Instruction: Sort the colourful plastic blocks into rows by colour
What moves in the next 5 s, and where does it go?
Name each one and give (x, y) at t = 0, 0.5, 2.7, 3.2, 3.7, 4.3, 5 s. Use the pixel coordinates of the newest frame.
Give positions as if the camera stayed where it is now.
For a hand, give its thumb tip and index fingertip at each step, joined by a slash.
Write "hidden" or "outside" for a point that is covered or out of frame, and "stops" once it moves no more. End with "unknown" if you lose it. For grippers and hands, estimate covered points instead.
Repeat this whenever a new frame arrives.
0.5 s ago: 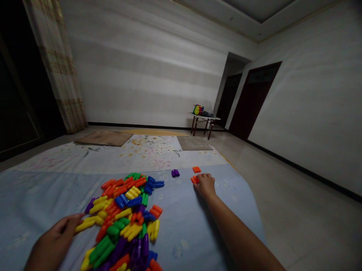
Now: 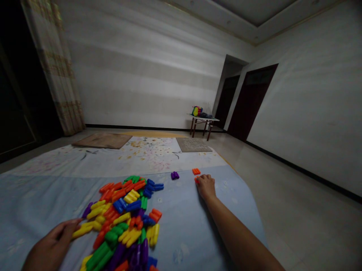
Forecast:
orange plastic block: (155, 215) (155, 215) (188, 172) (191, 171) (194, 172) stops
blue plastic block: (148, 221) (148, 221) (148, 221) (148, 221) (148, 221) (148, 221) (160, 216)
right hand: (197, 181)/(196, 181) (182, 200)/(179, 199) (181, 179)/(182, 173) (186, 177)/(186, 175) (175, 184)/(173, 181) (149, 197)/(148, 182) (162, 213)/(159, 202)

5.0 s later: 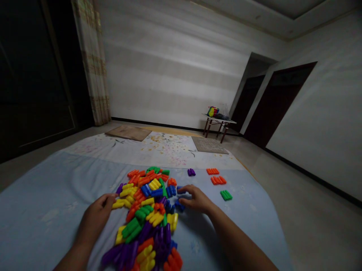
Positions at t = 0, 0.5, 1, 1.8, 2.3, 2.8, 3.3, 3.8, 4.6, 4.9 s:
blue plastic block: (179, 205) (188, 206) (196, 203) (202, 197) (192, 187) (191, 190) stops
small blue plastic block: (181, 190) (181, 190) (181, 190) (181, 190) (181, 190) (181, 190) (181, 190) (181, 190) (167, 182) (162, 182)
right hand: (181, 203)/(178, 193) (191, 215)/(185, 198) (200, 209)/(196, 196) (203, 201)/(200, 190) (192, 191)/(190, 181) (191, 195)/(189, 184) (193, 195)/(191, 185) (192, 194)/(191, 184) (170, 188)/(164, 182) (177, 185)/(170, 179)

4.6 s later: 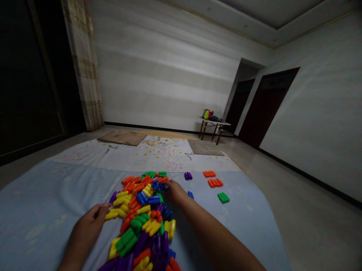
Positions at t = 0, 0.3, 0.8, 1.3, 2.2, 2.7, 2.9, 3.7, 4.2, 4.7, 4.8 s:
blue plastic block: hidden (167, 214) (167, 214) (187, 213) (204, 203) (201, 203) (202, 201) (198, 196) stops
right hand: (167, 194)/(161, 187) (174, 190)/(167, 184) (170, 208)/(169, 202) (189, 210)/(185, 207) (205, 206)/(205, 196) (202, 208)/(202, 197) (202, 207)/(203, 196) (199, 201)/(199, 190) (200, 196)/(201, 190) (178, 236)/(169, 222) (177, 238)/(169, 227)

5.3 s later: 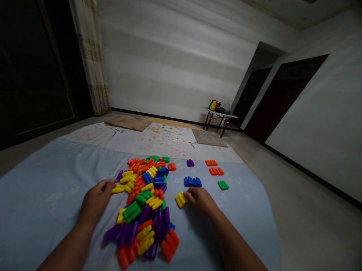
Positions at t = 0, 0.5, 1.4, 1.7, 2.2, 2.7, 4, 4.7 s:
yellow plastic block: (181, 199) (186, 198) (194, 203) (193, 203) (193, 203) (193, 202) (194, 209) (194, 209)
right hand: (185, 193)/(186, 198) (189, 206)/(183, 191) (196, 211)/(193, 196) (196, 212)/(193, 197) (198, 211)/(196, 196) (197, 211)/(196, 198) (190, 200)/(187, 193) (164, 204)/(161, 199)

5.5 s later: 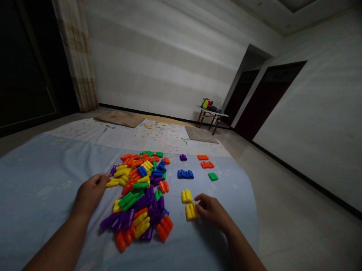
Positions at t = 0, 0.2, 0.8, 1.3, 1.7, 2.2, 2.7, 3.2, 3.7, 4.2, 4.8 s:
orange plastic block: (164, 187) (164, 187) (164, 187) (164, 187) (164, 187) (164, 187) (164, 187) (164, 187) (164, 187) (164, 187) (171, 189)
pile of colourful plastic blocks: (138, 192) (138, 192) (138, 192) (138, 192) (139, 194) (135, 189) (137, 187) (137, 181) (136, 182) (135, 179) (150, 159)
left hand: (109, 176)/(111, 176) (108, 176)/(111, 176) (109, 176)/(111, 176) (108, 176)/(111, 176) (109, 176)/(112, 177) (108, 176)/(111, 177) (112, 177)/(111, 177) (156, 210)/(160, 187) (142, 249)/(158, 218) (164, 195)/(168, 192) (176, 185)/(178, 184)
right hand: (197, 206)/(194, 203) (197, 214)/(196, 207) (195, 218)/(193, 211) (186, 185)/(185, 185) (161, 246)/(155, 198) (149, 201)/(151, 178) (185, 179)/(184, 175) (199, 180)/(195, 182) stops

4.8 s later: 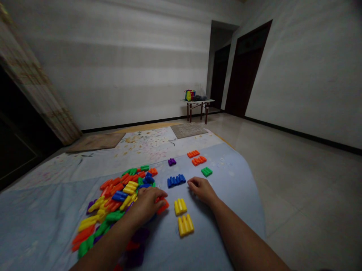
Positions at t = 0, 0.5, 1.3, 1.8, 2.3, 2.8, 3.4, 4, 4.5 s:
orange plastic block: (162, 205) (165, 198) (184, 157) stops
orange plastic block: (153, 172) (153, 172) (153, 172) (153, 172) (153, 172) (153, 172) (153, 171) (171, 161) (189, 164)
left hand: (163, 201)/(167, 197) (168, 201)/(166, 194) (186, 158)/(184, 155) (186, 158)/(182, 157) (187, 158)/(185, 156) (157, 156)/(155, 163) (154, 173)/(153, 171) (169, 166)/(168, 158) (190, 166)/(186, 160)

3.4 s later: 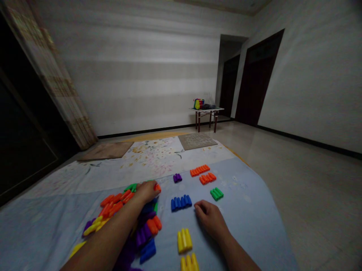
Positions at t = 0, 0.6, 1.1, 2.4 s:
orange plastic block: (157, 188) (176, 178) (197, 182) (200, 182)
left hand: (158, 191)/(157, 187) (175, 184)/(174, 174) (198, 184)/(194, 176) (143, 186)/(144, 187)

